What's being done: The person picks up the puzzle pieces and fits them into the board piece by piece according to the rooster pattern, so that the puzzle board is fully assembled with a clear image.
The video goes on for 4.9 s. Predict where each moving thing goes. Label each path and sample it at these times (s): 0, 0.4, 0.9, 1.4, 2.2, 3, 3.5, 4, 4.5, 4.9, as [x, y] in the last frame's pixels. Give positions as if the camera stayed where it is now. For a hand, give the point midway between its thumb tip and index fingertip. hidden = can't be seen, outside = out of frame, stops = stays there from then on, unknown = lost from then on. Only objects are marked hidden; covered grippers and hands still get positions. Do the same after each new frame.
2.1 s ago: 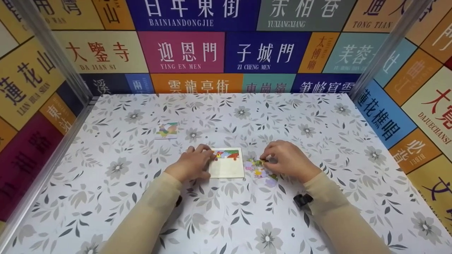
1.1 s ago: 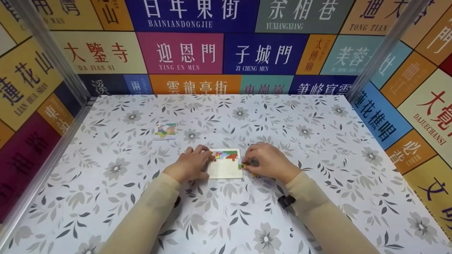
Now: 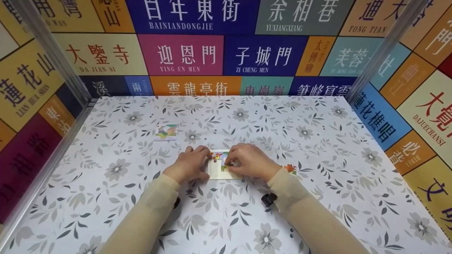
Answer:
green and yellow puzzle piece: [225, 168] [218, 167] stops
right hand: [232, 163] [225, 162] [221, 161] [220, 162] [222, 162] [235, 157] [247, 157] [255, 157] [261, 157] [265, 156]

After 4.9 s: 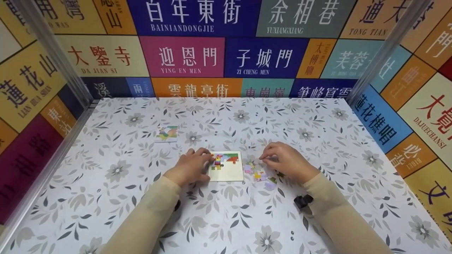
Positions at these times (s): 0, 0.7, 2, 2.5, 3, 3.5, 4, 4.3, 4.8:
dark green and red puzzle piece: [280, 176] [280, 176] [281, 173] [279, 172] [277, 175] [278, 176] [278, 175] [276, 174] [271, 173]
right hand: [266, 158] [278, 155] [285, 168] [286, 169] [284, 170] [283, 174] [284, 171] [282, 170] [276, 168]

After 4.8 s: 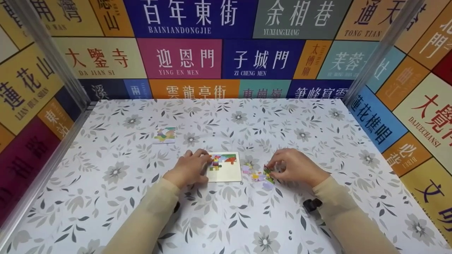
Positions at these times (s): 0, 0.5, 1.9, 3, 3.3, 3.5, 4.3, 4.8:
dark green and red puzzle piece: [268, 173] [257, 171] [230, 168] [223, 168] stops
right hand: [273, 168] [263, 167] [237, 165] [230, 164] [230, 165] [233, 165] [260, 165] [273, 159]

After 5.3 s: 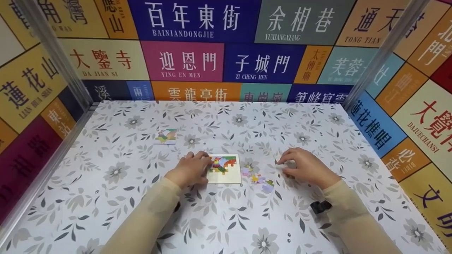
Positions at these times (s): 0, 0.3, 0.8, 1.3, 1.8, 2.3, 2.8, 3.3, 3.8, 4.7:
orange puzzle piece: [290, 174] [290, 174] [289, 173] [289, 173] [289, 173] [285, 173] [277, 172] [270, 171] [265, 172] [255, 172]
right hand: [284, 164] [287, 167] [292, 170] [294, 173] [295, 172] [292, 173] [285, 172] [277, 172] [273, 172] [263, 171]

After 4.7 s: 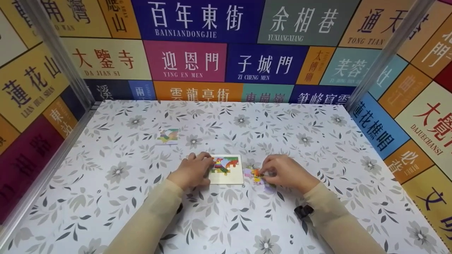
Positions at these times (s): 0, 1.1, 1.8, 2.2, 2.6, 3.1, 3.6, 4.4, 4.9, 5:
orange puzzle piece: [257, 173] [247, 173] [248, 179] [249, 181] [249, 180] [246, 177] [237, 172] [232, 168] stops
right hand: [265, 172] [255, 172] [252, 176] [252, 179] [253, 180] [251, 176] [243, 170] [238, 166] stops

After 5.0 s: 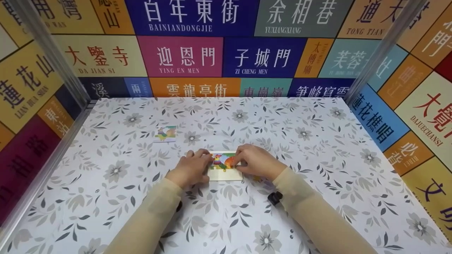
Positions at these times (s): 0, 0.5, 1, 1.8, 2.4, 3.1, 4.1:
lilac puzzle piece: hidden hidden [247, 168] [248, 170] [247, 169] [244, 171] [236, 170]
right hand: [238, 164] [241, 162] [248, 164] [253, 167] [252, 167] [249, 167] [240, 170]

